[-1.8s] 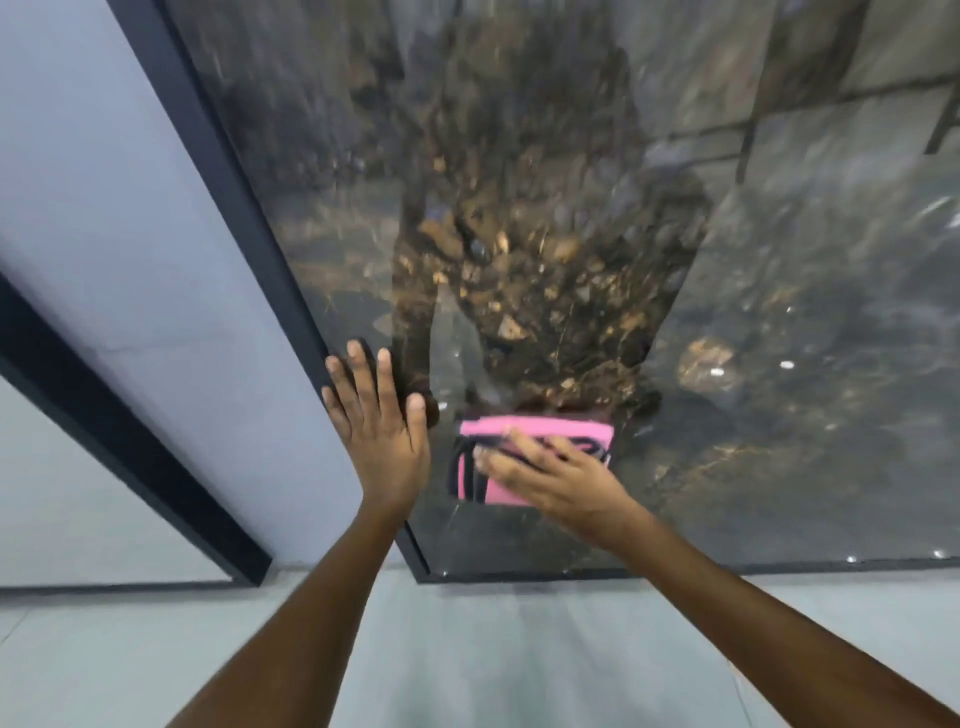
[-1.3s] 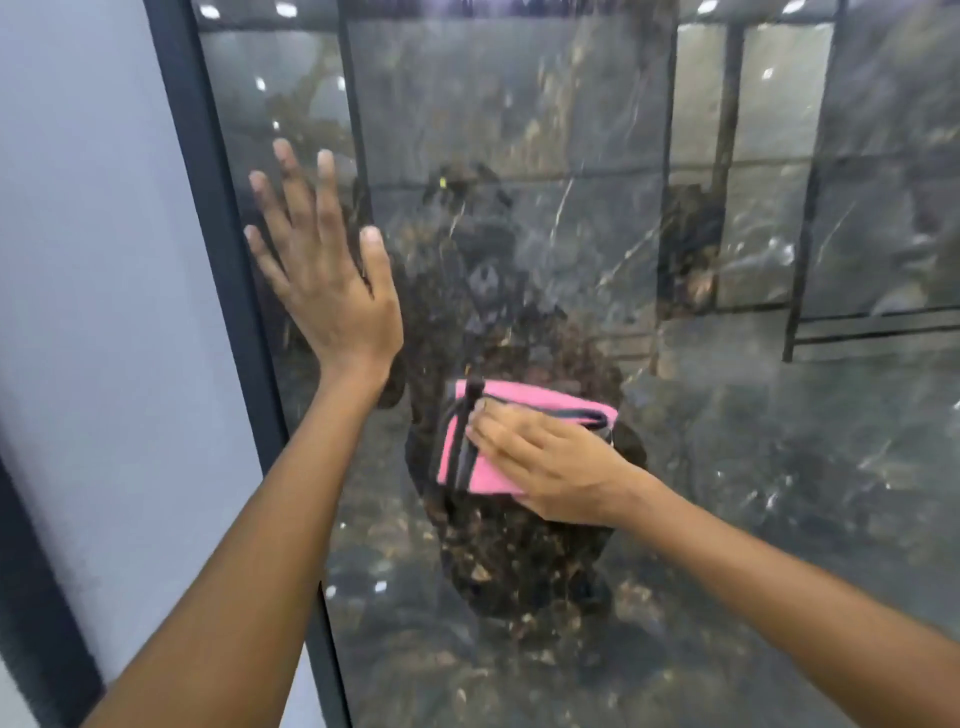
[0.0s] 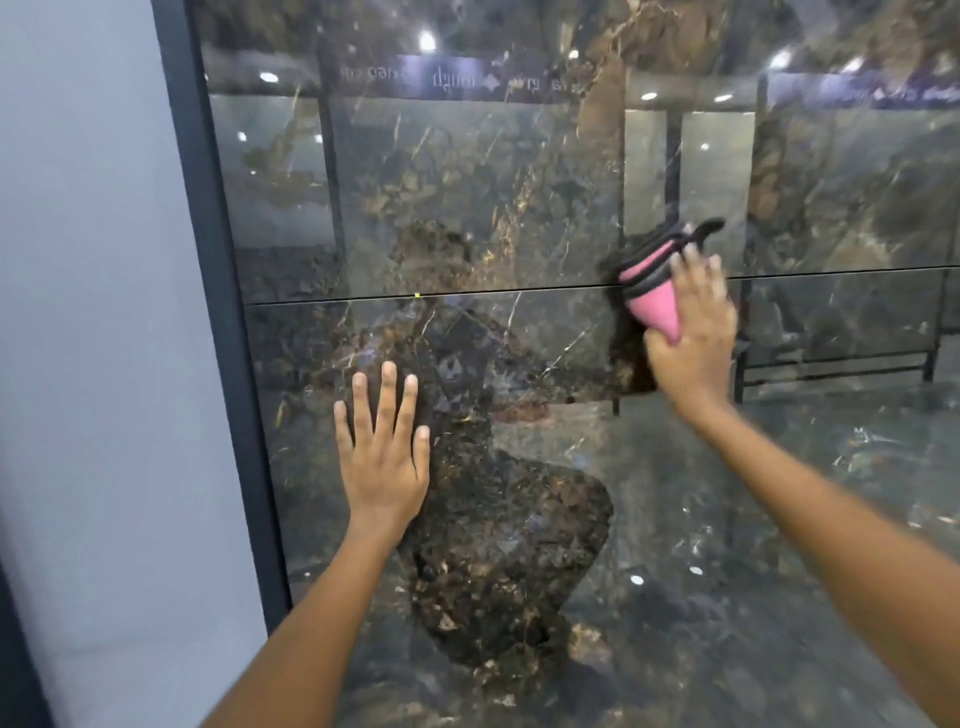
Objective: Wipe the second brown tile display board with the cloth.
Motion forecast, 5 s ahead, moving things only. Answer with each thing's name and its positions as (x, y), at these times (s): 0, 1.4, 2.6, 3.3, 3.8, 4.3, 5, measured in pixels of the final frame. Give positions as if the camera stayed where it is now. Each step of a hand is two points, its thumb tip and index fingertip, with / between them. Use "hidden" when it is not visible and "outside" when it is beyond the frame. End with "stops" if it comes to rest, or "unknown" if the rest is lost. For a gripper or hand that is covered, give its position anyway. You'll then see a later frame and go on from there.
pink cloth with black trim: (665, 282) (553, 615) outside outside (567, 704) (648, 459) (626, 478)
left hand: (418, 424)/(401, 373) (439, 544)/(424, 502) (455, 691)/(434, 646) (456, 707)/(438, 670) (477, 686)/(461, 635) (515, 414)/(485, 369) (510, 417)/(482, 369)
right hand: (650, 351)/(661, 279) (552, 633)/(514, 583) outside outside (584, 703)/(554, 648) (636, 485)/(673, 421) (645, 500)/(627, 430)

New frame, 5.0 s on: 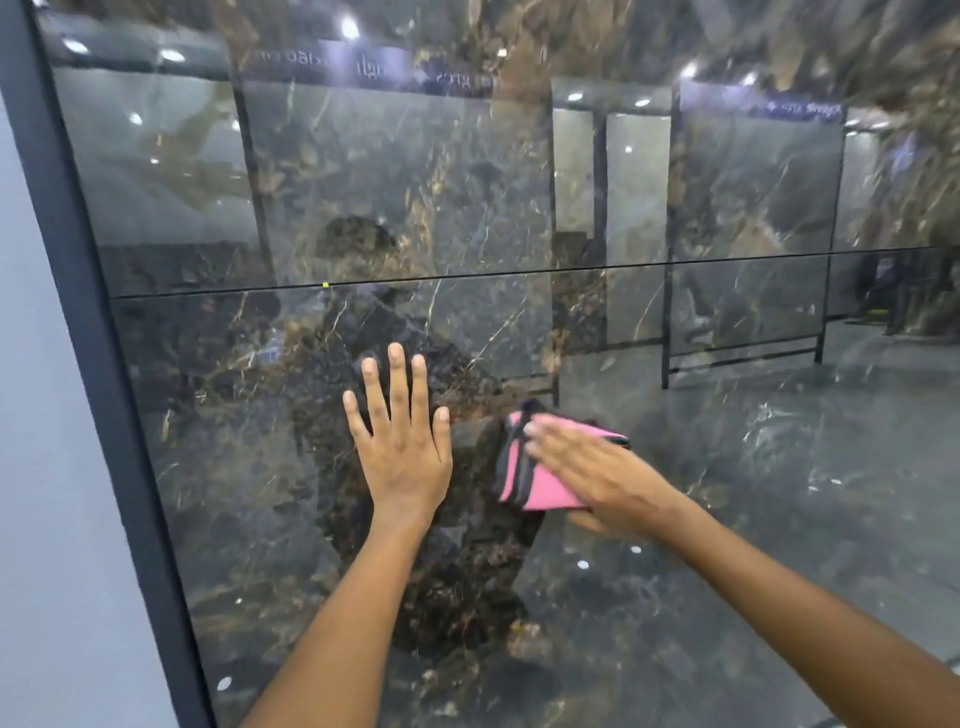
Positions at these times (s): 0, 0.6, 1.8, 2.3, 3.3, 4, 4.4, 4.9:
pink cloth with black trim: (558, 459) (558, 390) (629, 547) (576, 618) (568, 717) (596, 628) (562, 706) outside
left hand: (436, 404)/(403, 354) (432, 401)/(401, 351) (479, 465)/(433, 441) (485, 549)/(467, 510) (485, 663)/(464, 625) (490, 690)/(467, 654) (488, 692)/(470, 655) (485, 700)/(469, 666)
right hand: (577, 480)/(557, 411) (582, 391)/(539, 339) (637, 562)/(605, 530) (580, 623)/(538, 612) (586, 722)/(535, 718) (603, 647)/(569, 624) (568, 716)/(527, 710) outside

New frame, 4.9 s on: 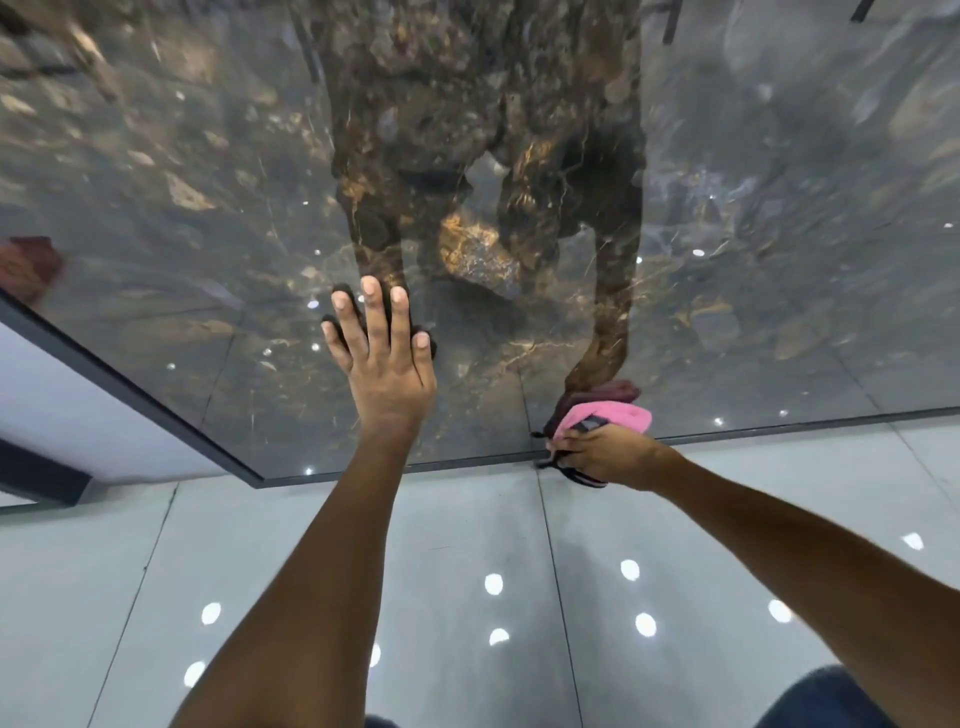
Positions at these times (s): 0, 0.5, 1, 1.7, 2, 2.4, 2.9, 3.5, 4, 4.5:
pink cloth with black trim: (597, 434) (619, 304) outside outside hidden hidden hidden outside outside (904, 69)
left hand: (414, 328)/(381, 282) (438, 293)/(400, 235) unknown
right hand: (599, 468)/(562, 461) (628, 315)/(592, 256) outside unknown

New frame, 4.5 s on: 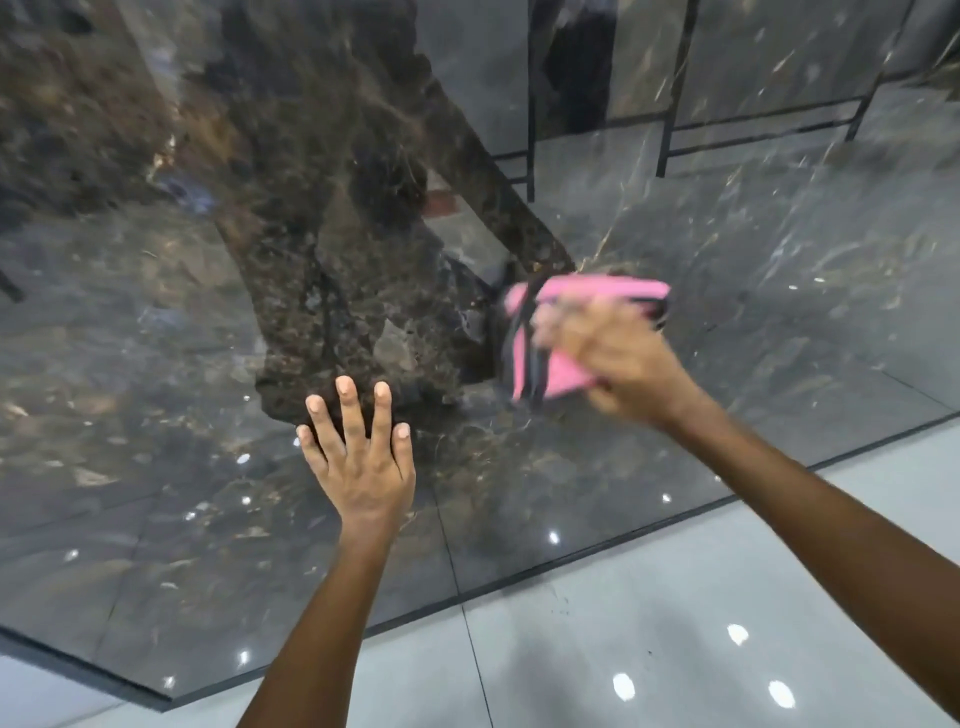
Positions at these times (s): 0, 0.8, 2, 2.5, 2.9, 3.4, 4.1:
pink cloth with black trim: (579, 330) (537, 552) (634, 484) (582, 371) (525, 252) (573, 47) outside
left hand: (395, 418)/(365, 377) (417, 459)/(391, 418) (471, 472)/(461, 440) (440, 282)/(422, 220) (390, 43)/outside (386, 36)/outside (380, 23)/outside
right hand: (592, 342)/(564, 300) (552, 562)/(517, 560) (631, 477)/(667, 459) (585, 394)/(589, 333) (528, 296)/(494, 222) (610, 138)/(596, 19) (708, 11)/outside

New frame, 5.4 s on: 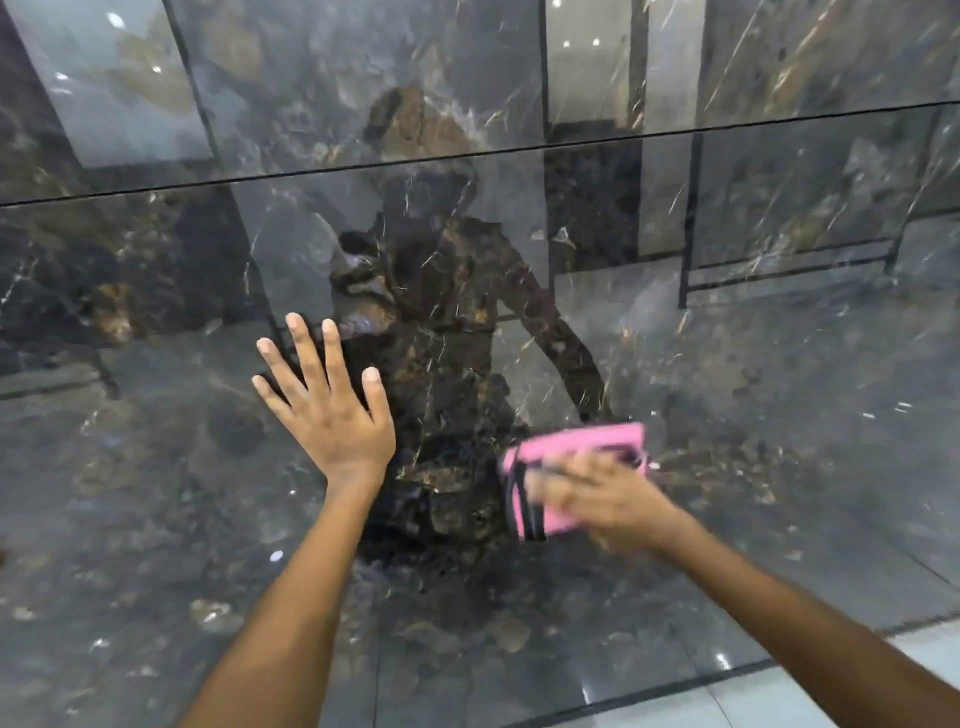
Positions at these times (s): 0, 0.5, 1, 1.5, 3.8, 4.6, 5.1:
pink cloth with black trim: (573, 477) (605, 470) (479, 480) (589, 478) outside (662, 610) (682, 407)
left hand: (367, 361)/(320, 317) (395, 489)/(362, 448) (389, 503)/(365, 459) (394, 518)/(368, 480) (417, 604)/(385, 577) (417, 602)/(386, 576) (415, 346)/(374, 299)
right hand: (583, 502)/(535, 486) (593, 506)/(567, 451) (482, 523)/(445, 483) (569, 498)/(597, 463) (463, 714)/(461, 712) (635, 606)/(687, 602) (653, 401)/(728, 372)

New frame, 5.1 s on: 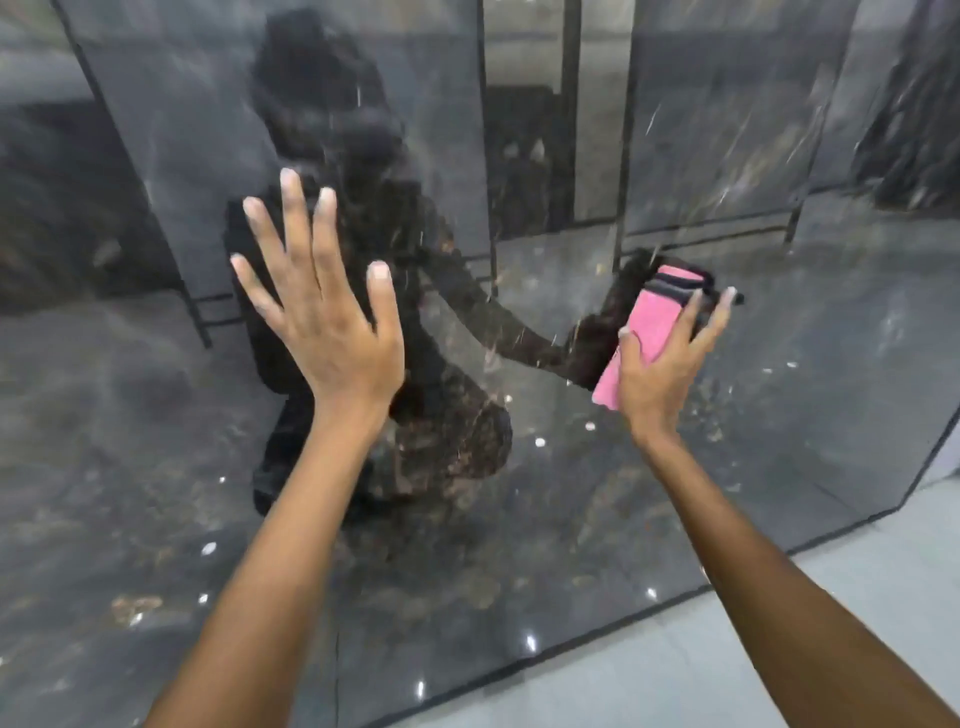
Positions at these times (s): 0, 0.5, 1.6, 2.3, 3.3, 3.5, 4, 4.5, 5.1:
pink cloth with black trim: (651, 335) (711, 176) (643, 33) (635, 190) (714, 13) (635, 354) (699, 379) (616, 409) (550, 479)
left hand: (371, 261)/(316, 199) (374, 192)/(312, 109) (369, 188)/(311, 104) (369, 190)/(313, 111) (460, 280)/(418, 226) (459, 280)/(413, 230) (463, 272)/(420, 224) (466, 286)/(427, 240) (485, 417)/(460, 375)
right hand: (624, 329)/(695, 297) (658, 168)/(733, 131) (625, 101)/outside (631, 274)/(585, 207) (686, 126)/(695, 21) (650, 376)/(607, 354) (673, 405)/(674, 358) (600, 448)/(595, 405) (571, 511)/(538, 510)

